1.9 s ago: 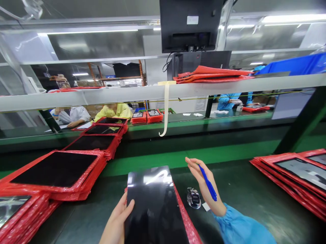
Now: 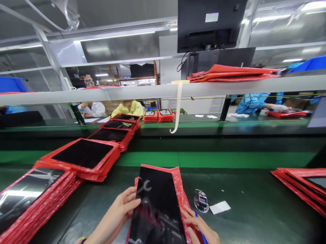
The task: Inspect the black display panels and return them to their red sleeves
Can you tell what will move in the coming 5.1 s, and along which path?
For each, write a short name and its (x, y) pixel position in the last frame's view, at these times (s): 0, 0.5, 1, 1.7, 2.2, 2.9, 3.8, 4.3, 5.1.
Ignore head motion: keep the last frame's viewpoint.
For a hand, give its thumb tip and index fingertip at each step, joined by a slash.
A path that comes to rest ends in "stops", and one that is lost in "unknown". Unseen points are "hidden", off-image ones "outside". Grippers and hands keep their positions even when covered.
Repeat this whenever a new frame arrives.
blue pen: hidden hidden (201, 223) (204, 227) (208, 229) (240, 207) (178, 200) (179, 197) (228, 200)
black display panel: (156, 208) (143, 214) (90, 220) (103, 201) stops
red bubble sleeve: (159, 205) (155, 206) (97, 220) (102, 206) stops
black display panel: hidden hidden (159, 212) (160, 217) (162, 216) (163, 181) (161, 172) (164, 170) (159, 171)
left hand: (144, 197)/(145, 188) (146, 199)/(150, 184) (90, 204)/(96, 189) (122, 212)/(123, 206) (145, 202)/(145, 200) (149, 165)/(145, 152) (152, 160)/(146, 147) (154, 159)/(146, 145) (147, 157)/(138, 144)

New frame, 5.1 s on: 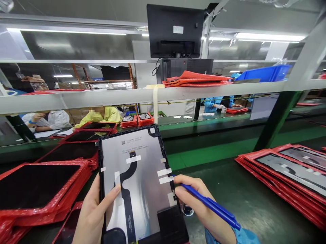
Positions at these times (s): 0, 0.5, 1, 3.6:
blue pen: (211, 205) (211, 200) (215, 194) (198, 209)
black display panel: (139, 190) (144, 189) (146, 189) (133, 184)
left hand: (123, 177)/(110, 160) (128, 183)/(118, 164) (128, 178)/(121, 161) (77, 189)/(82, 186)
right hand: (175, 187)/(171, 180) (172, 184)/(182, 195) (178, 176)/(179, 191) (175, 187)/(169, 166)

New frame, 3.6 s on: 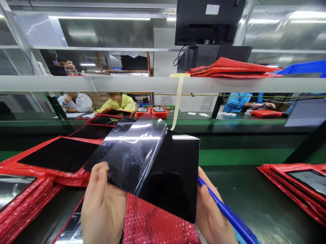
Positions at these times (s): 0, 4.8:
blue pen: (227, 212) (221, 182)
black display panel: (155, 171) (173, 190)
left hand: (106, 165)/(109, 163) (161, 197)/(146, 160)
right hand: (200, 183)/(191, 161) (196, 166)/(203, 167)

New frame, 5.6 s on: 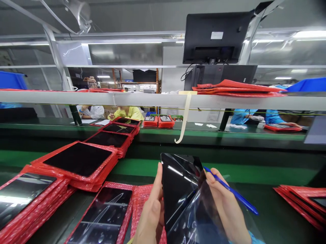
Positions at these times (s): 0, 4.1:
blue pen: (232, 191) outside
black display panel: (187, 202) (92, 240)
red bubble sleeve: (143, 209) (94, 239)
left hand: (157, 191)/(160, 165) (81, 221)/(81, 208)
right hand: (209, 176)/(212, 169) outside

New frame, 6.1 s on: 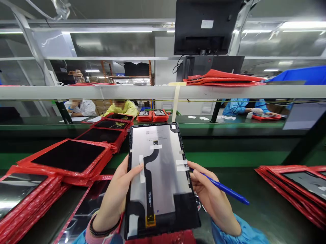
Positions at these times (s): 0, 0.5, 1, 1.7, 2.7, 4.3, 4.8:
blue pen: (225, 189) (217, 188) (214, 194) (212, 201) (215, 199) hidden (229, 201)
black display panel: (159, 179) (155, 174) (152, 174) (154, 176) (154, 175) hidden (178, 175)
left hand: (146, 162)/(143, 150) (141, 157)/(133, 146) (138, 159)/(130, 148) (140, 160)/(133, 149) (138, 159)/(132, 148) unknown
right hand: (194, 169)/(185, 162) (184, 179)/(182, 160) (182, 181)/(178, 162) (183, 170)/(180, 180) (182, 171)/(177, 180) unknown

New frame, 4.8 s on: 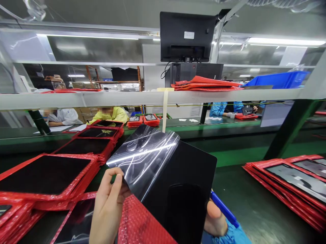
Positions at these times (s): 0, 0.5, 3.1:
blue pen: (223, 208) (200, 209) (207, 221)
black display panel: (171, 186) (141, 170) (136, 190)
left hand: (124, 174)/(121, 175) (93, 178)/(95, 177) (105, 175)/(104, 183)
right hand: (210, 207)/(195, 191) (172, 207)/(168, 167) (170, 201)/(164, 202)

